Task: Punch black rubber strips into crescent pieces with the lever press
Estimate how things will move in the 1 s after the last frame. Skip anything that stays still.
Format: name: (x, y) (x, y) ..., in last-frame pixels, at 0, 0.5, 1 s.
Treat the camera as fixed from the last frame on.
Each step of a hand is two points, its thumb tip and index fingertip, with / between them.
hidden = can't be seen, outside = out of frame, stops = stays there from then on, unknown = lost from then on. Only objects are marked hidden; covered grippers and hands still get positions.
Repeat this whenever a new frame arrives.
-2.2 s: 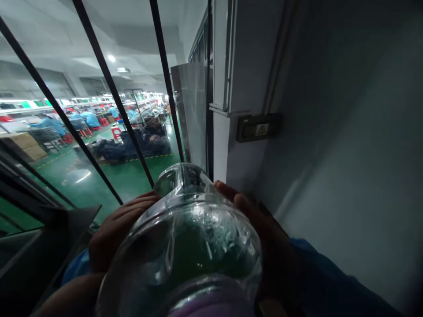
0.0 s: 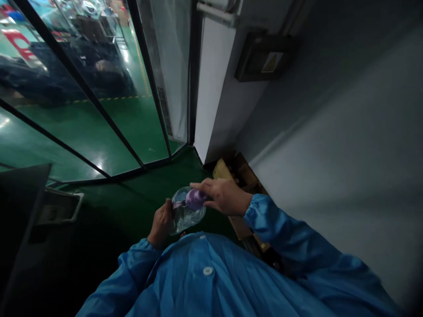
clear water bottle with purple lid: (187, 210) (185, 209) (176, 210)
right hand: (201, 204)/(194, 187) (200, 207)/(203, 196) (195, 201)/(205, 199)

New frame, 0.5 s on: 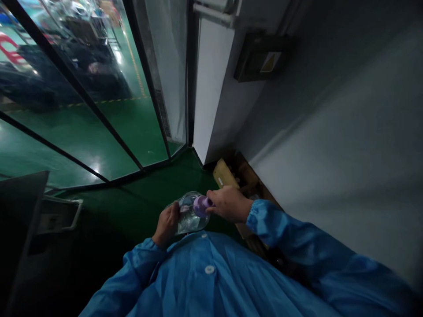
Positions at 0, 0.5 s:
clear water bottle with purple lid: (192, 212) (182, 213)
right hand: (207, 210)/(208, 199) (201, 203)/(210, 201)

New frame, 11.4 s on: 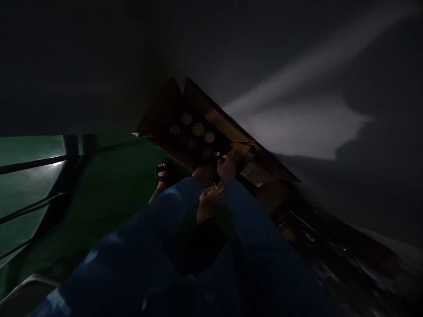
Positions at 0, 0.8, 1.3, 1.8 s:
left hand: (214, 179)/(215, 174) (217, 313)/(219, 303) outside outside
right hand: (214, 159)/(217, 157) (217, 240)/(221, 232) (185, 275)/(187, 262) outside/(42, 297)

